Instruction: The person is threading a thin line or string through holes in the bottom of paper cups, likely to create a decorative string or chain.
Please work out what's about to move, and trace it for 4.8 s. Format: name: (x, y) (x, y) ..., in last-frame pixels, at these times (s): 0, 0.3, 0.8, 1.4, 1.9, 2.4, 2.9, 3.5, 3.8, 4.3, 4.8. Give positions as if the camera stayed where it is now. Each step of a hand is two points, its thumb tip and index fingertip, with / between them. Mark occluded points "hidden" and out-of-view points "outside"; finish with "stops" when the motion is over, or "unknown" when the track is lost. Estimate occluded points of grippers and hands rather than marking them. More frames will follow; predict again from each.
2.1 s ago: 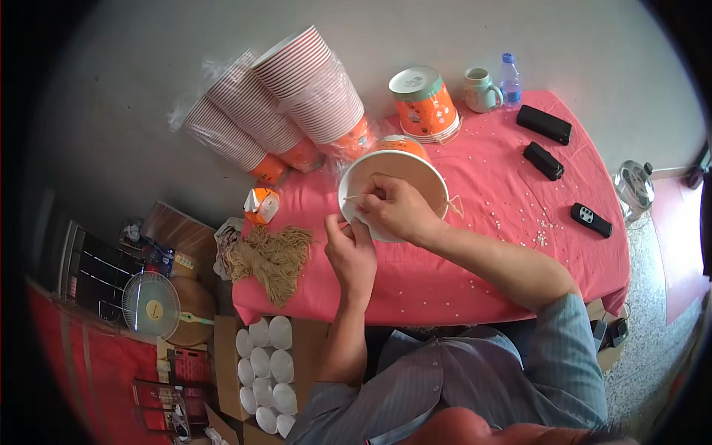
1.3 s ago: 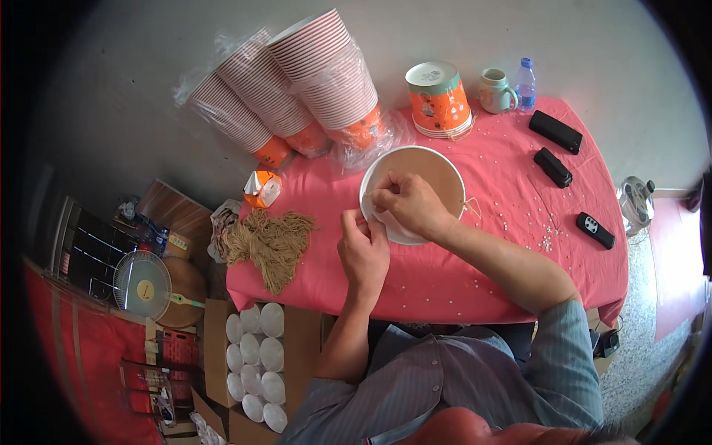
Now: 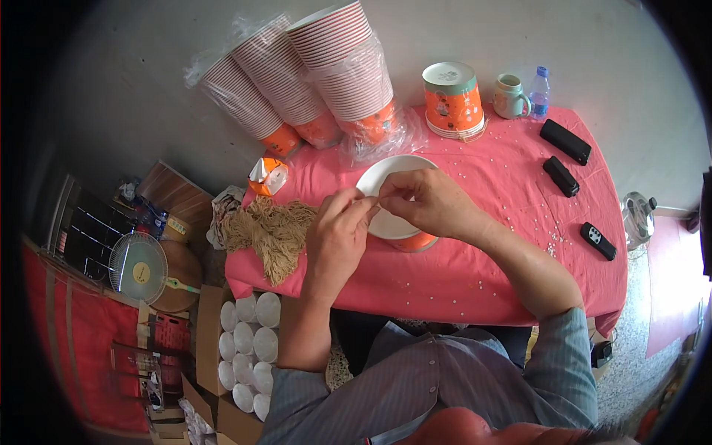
orange paper bucket: (403, 205) (401, 202) (400, 203) (402, 202) (401, 202) (398, 207) (401, 232) (407, 239) (410, 240) (414, 239) (425, 220)
tan twine string: (377, 200) (374, 215) (371, 210) (371, 210) (369, 216) (376, 226) (370, 242) (374, 264) (376, 266) (378, 264) (379, 258)
left hand: (370, 209)/(372, 195) (372, 219)/(371, 217) (357, 218)/(359, 214) (362, 212)/(356, 215) (358, 220)/(357, 216) (353, 191)/(349, 205) (354, 242)/(352, 246) (357, 256)/(355, 261) (359, 255)/(357, 260) (361, 254)/(360, 256) (372, 233)/(368, 246)
right hand: (391, 202)/(389, 199) (390, 213)/(385, 208) (390, 210)/(386, 207) (384, 221)/(375, 210) (385, 217)/(380, 213) (389, 225)/(384, 222) (383, 238)/(381, 236) (385, 262)/(386, 261) (389, 265)/(388, 264) (389, 264)/(390, 263) (392, 262)/(396, 260)

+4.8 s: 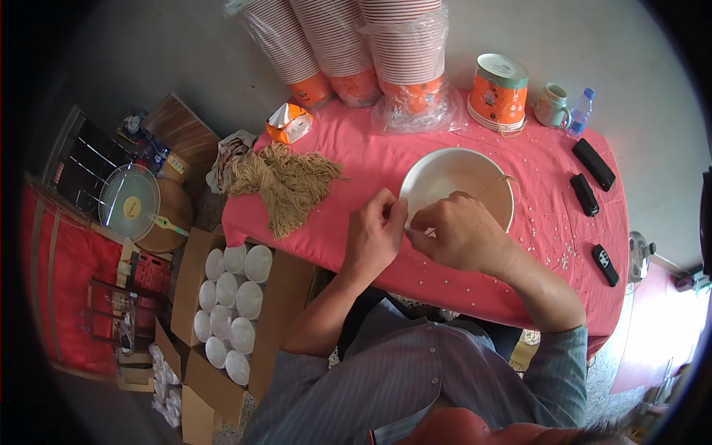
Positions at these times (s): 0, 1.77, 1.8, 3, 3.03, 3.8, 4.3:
orange paper bucket: (457, 200) (472, 190) (473, 190) (464, 194) stops
tan twine string: (407, 229) (443, 158) (444, 157) (443, 156) (444, 158) (438, 159) (444, 154)
left hand: (405, 201)/(397, 214) (435, 168)/(437, 157) (438, 171)/(441, 160) (430, 173)/(433, 173) (429, 171)/(433, 172) (427, 170)/(431, 166) (422, 164)/(423, 167)
right hand: (421, 236)/(424, 235) (436, 163)/(430, 171) (435, 161)/(429, 170) (473, 153)/(463, 143) (471, 160)/(462, 152) (460, 157)/(454, 157) (470, 144)/(472, 144)

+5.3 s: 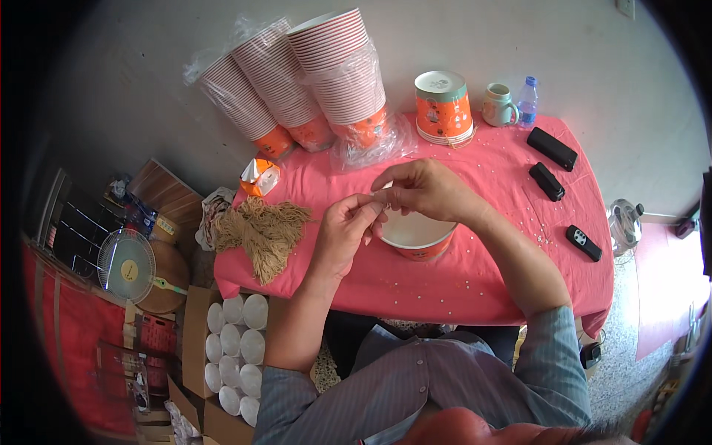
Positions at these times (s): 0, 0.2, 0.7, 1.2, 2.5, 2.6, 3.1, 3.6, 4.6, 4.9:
left hand: (378, 205)/(384, 206) (376, 204)/(384, 207) (373, 201)/(380, 209) (379, 208)/(383, 215) (380, 208)/(389, 214) (381, 207)/(390, 213) (377, 204)/(385, 208) (367, 202)/(376, 206) (360, 210)/(369, 212) (358, 213)/(362, 212)
right hand: (385, 198)/(379, 194) (399, 204)/(392, 195) (402, 199)/(392, 196) (400, 197)/(393, 193) (404, 204)/(400, 202) (405, 204)/(402, 201) (408, 208)/(405, 205) (413, 208)/(410, 204) (405, 209)/(404, 208) (406, 195)/(398, 192)

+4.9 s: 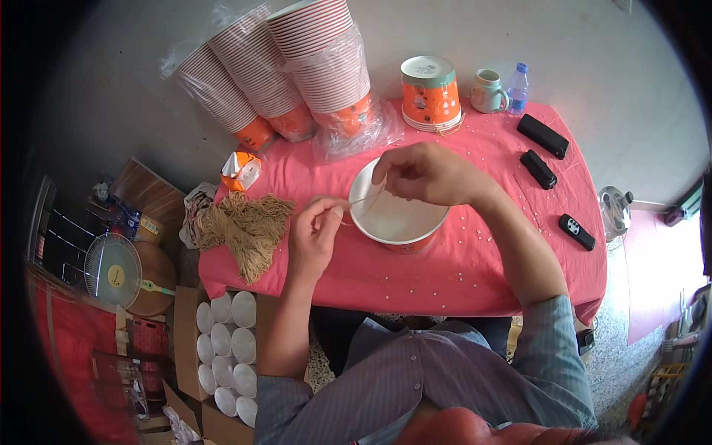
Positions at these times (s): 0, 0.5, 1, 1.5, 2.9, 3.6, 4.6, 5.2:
orange paper bucket: (399, 206) (399, 206) (399, 206) (399, 206) (399, 206) (348, 206) (329, 219) (330, 188)
tan twine string: (370, 199) (387, 186) (371, 204) (361, 203) (372, 200) (395, 179) (370, 189) (360, 160)
left hand: (343, 207)/(348, 205) (381, 194)/(379, 190) (361, 200)/(360, 197) (365, 206)/(364, 202) (366, 220)/(371, 216) (315, 209)/(311, 203) (282, 176)/(285, 174) (287, 170)/(300, 162)
right hand: (394, 187)/(386, 184) (401, 179)/(392, 174) (390, 218)/(381, 204) (374, 195)/(363, 159) (374, 179)/(368, 180) (414, 176)/(402, 170) (390, 215)/(381, 202) (368, 185)/(371, 178)

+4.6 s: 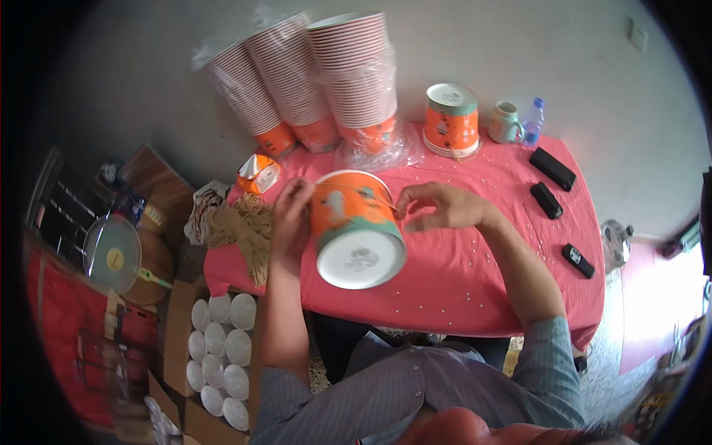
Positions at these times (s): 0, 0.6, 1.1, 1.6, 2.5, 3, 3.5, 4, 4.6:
orange paper bucket: (357, 229) (352, 202) (436, 103) (449, 99) (448, 116) stops
tan twine string: (389, 206) (383, 178) (454, 150) (446, 130) (453, 149) (453, 149) hidden hidden hidden
orange paper bucket: (346, 22) (346, 22) (346, 22) (346, 22) (346, 22) (346, 22) (346, 22) (343, 22) (336, 8)
left hand: (308, 184)/(310, 183) (310, 179)/(324, 173) (349, 162)/(352, 165) (366, 179)/(363, 173) (366, 178)/(362, 172) (365, 181)/(363, 175) (362, 183)/(360, 176) (371, 179)/(369, 176) (377, 180)/(373, 177)
right hand: (409, 232)/(401, 219) (393, 202)/(392, 195) (482, 111)/(478, 102) (471, 81)/(477, 86) (468, 99)/(472, 106) (441, 90)/(443, 77) (404, 42)/(407, 42) (360, 18)/(361, 21) outside

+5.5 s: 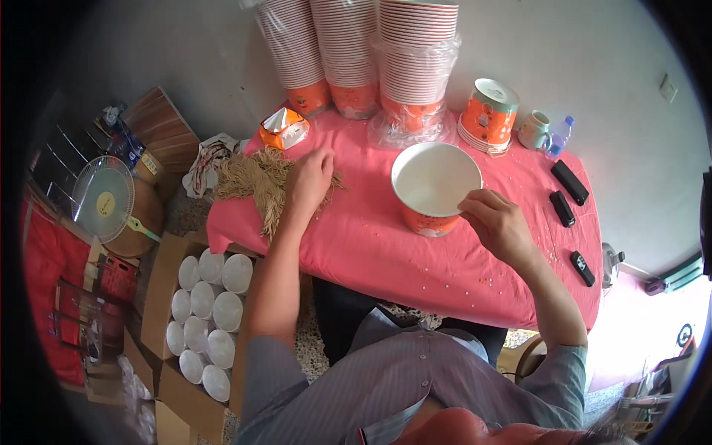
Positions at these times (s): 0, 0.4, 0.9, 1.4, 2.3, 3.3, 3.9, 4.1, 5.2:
orange paper bucket: (435, 189) (435, 188) (435, 188) (435, 188) (429, 182) (429, 183) (439, 186) (447, 186) (454, 188)
tan twine string: hidden hidden (398, 237) (435, 265) (470, 255) (456, 198) (457, 204) (453, 219) (459, 265)
left hand: (331, 157)/(330, 155) (322, 181)/(322, 175) (395, 240)/(391, 239) (432, 274)/(432, 272) (384, 178)/(391, 170) (434, 204)/(430, 197) (449, 215)/(450, 197) (459, 222)/(469, 203) (449, 299)/(453, 295)
right hand: (466, 217)/(465, 206) (483, 222)/(480, 208) (417, 284)/(408, 279) (449, 252)/(434, 258) (479, 261)/(468, 258) (463, 204)/(459, 205) (464, 205)/(457, 207) (463, 219)/(457, 220) (491, 298)/(487, 292)

